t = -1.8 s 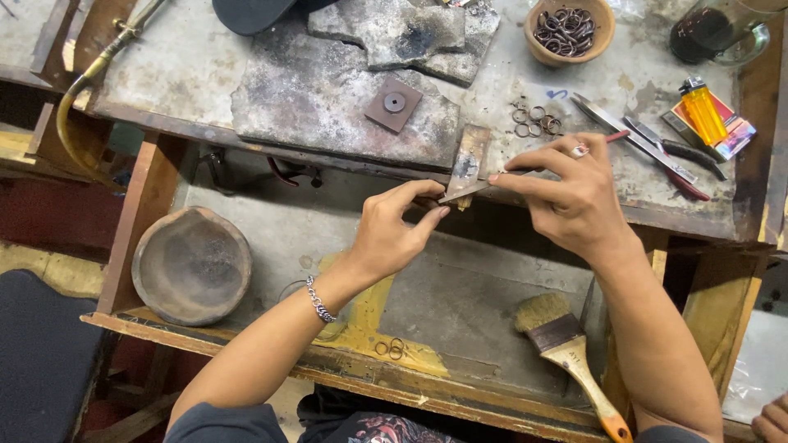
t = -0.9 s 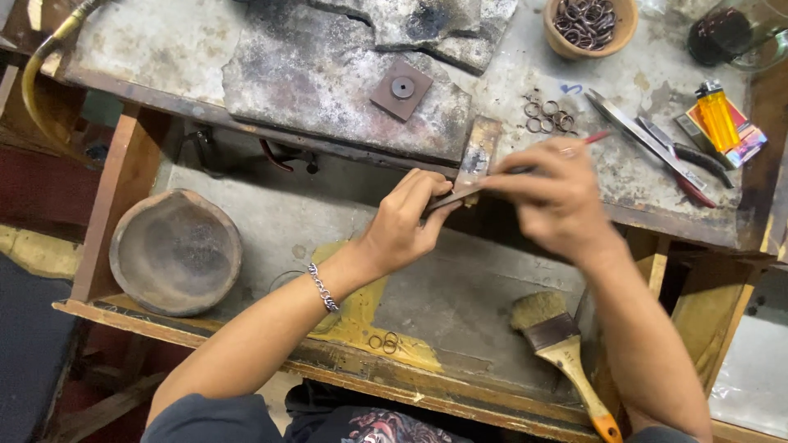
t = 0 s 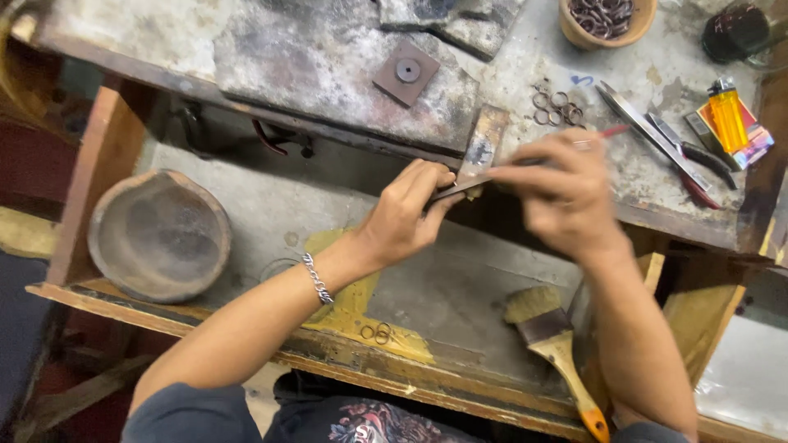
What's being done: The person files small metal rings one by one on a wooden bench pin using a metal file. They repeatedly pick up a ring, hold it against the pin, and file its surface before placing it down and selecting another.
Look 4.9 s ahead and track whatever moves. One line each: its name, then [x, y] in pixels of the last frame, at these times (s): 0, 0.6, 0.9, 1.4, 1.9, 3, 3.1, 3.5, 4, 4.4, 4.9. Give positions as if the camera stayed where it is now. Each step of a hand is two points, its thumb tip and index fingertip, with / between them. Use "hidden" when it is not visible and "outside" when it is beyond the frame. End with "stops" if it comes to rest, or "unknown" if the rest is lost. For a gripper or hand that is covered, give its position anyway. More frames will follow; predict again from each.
metal file with red handle: [524, 164] [517, 165] [535, 158] [532, 159] [525, 162] [528, 159] [524, 160] [528, 160] [569, 146] [570, 157] [560, 160]
left hand: [458, 194]/[451, 183] [456, 193]/[451, 181] [460, 194]/[454, 183] [458, 193]/[455, 184] [459, 192]/[456, 178] [460, 193]/[454, 179] [459, 193]/[453, 181] [460, 194]/[455, 181] [458, 193]/[450, 186] [440, 185]/[462, 169] [444, 179]/[456, 171]
right hand: [515, 171]/[492, 181] [509, 175]/[488, 183] [527, 165]/[505, 176] [526, 168]/[497, 175] [517, 171]/[492, 179] [517, 169]/[490, 178] [518, 172]/[487, 181] [513, 174]/[486, 177] [570, 164]/[546, 153] [534, 170]/[530, 172] [522, 169]/[519, 175]

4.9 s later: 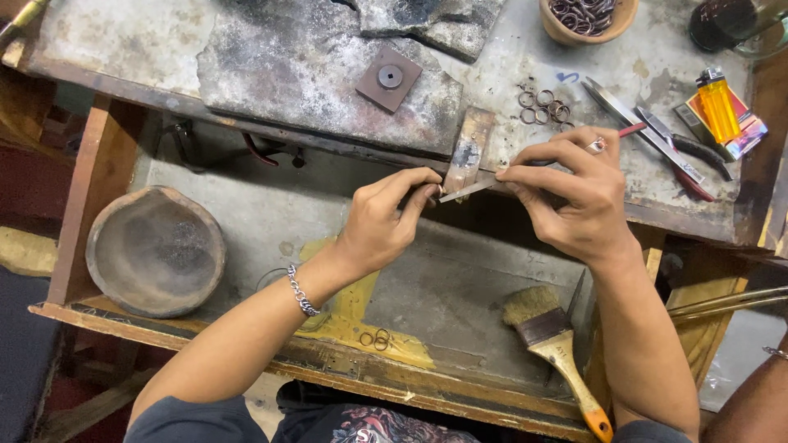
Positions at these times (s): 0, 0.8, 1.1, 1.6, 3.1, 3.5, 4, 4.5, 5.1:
metal file with red handle: [542, 162] [533, 163] [526, 158] [520, 159] [515, 158] [502, 173] [498, 173] [498, 170] [522, 157]
left hand: [429, 185]/[441, 176] [443, 196]/[443, 183] [446, 196]/[443, 184] [448, 197]/[445, 183] [441, 196]/[435, 192] [435, 198]/[433, 198] [429, 202]/[436, 193] [436, 196]/[440, 187] [444, 197]/[439, 188]
right hand: [505, 172]/[502, 179] [494, 174]/[491, 180] [493, 169]/[490, 175] [494, 168]/[489, 173] [498, 175]/[488, 178] [482, 179]/[463, 191] [474, 188]/[455, 194] [479, 182]/[456, 188] [506, 171]/[490, 175]

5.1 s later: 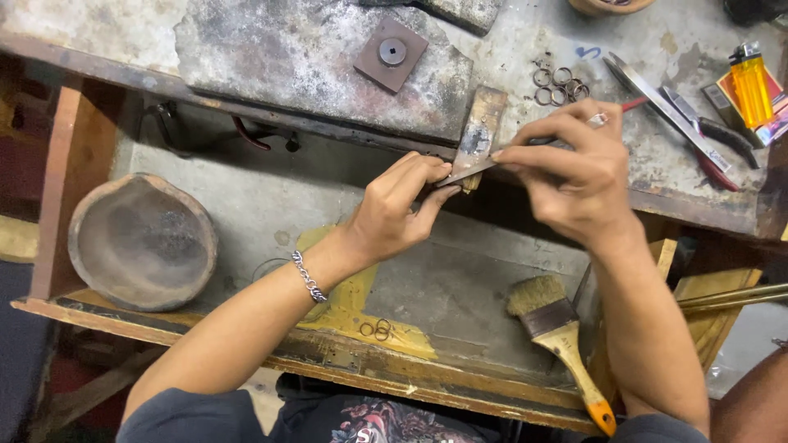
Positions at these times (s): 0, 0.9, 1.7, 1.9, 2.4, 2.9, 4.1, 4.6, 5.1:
metal file with red handle: [539, 143] [514, 156] [547, 142] [522, 150] [678, 109] [682, 92] [722, 103] [730, 106] [614, 128]
small metal ring: [448, 174] [446, 176] [446, 175] [446, 174] [446, 183] hidden [378, 320] stops
left hand: [452, 186]/[447, 176] [438, 190]/[445, 174] [454, 186]/[448, 177] [449, 185]/[448, 177] [455, 192]/[447, 182] [379, 282]/[396, 287] [565, 142]/[579, 136] [564, 136]/[580, 123] [438, 195]/[444, 182]
right hand: [520, 158]/[502, 162] [501, 173]/[474, 180] [514, 163]/[494, 166] [509, 170]/[479, 177] [638, 98]/[645, 91] [662, 88]/[664, 80] [703, 84]/[706, 73] [709, 75]/[713, 69] [584, 124]/[574, 130]

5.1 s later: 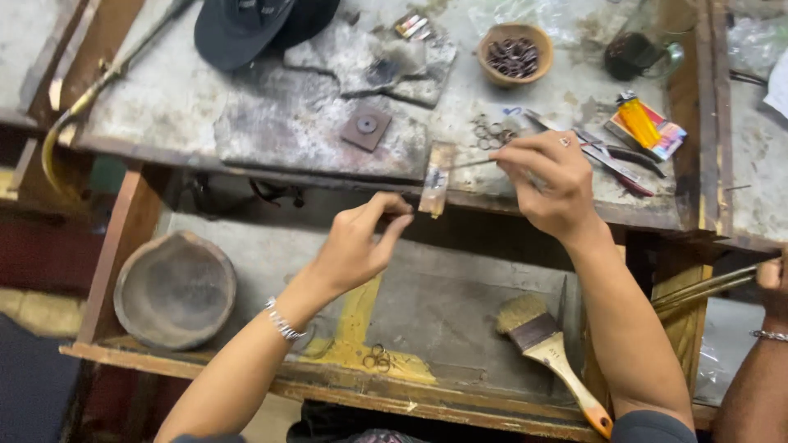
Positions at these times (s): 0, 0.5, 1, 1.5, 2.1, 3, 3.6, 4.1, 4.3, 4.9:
metal file with red handle: [523, 155] [494, 180] [487, 184] [479, 186] [467, 187] [478, 178] [464, 186] [464, 185] [481, 175] [463, 186]
left hand: [406, 219]/[409, 208] [419, 214]/[417, 199] stops
right hand: [504, 156]/[495, 160] [484, 186]/[465, 196] [480, 186]/[460, 200] [470, 194]/[447, 204] [458, 194]/[435, 208] [468, 188]/[450, 199] [449, 200]/[430, 212] [453, 200]/[432, 211] [478, 186]/[455, 193] [451, 200]/[431, 214]

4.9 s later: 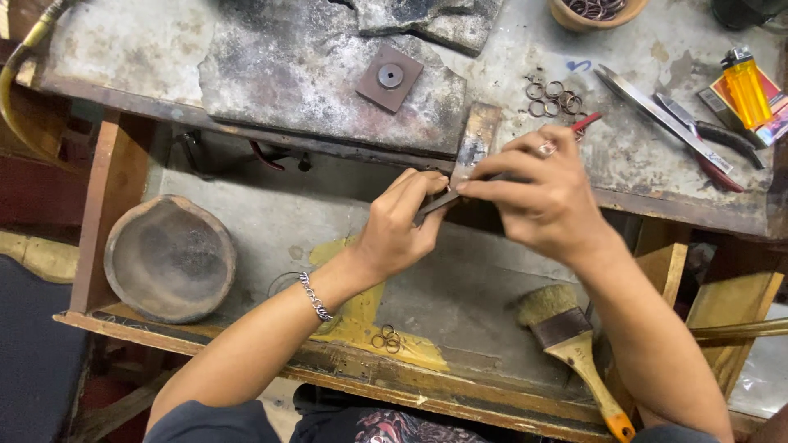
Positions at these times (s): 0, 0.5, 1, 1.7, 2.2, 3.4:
metal file with red handle: [510, 165] [510, 166] [514, 164] [526, 161] [584, 137] [546, 155]
right hand: [492, 181]/[465, 199] [494, 176]/[467, 196] [493, 174]/[466, 198] [507, 185]/[474, 188] [566, 143]/[543, 151] [531, 163]/[502, 177]

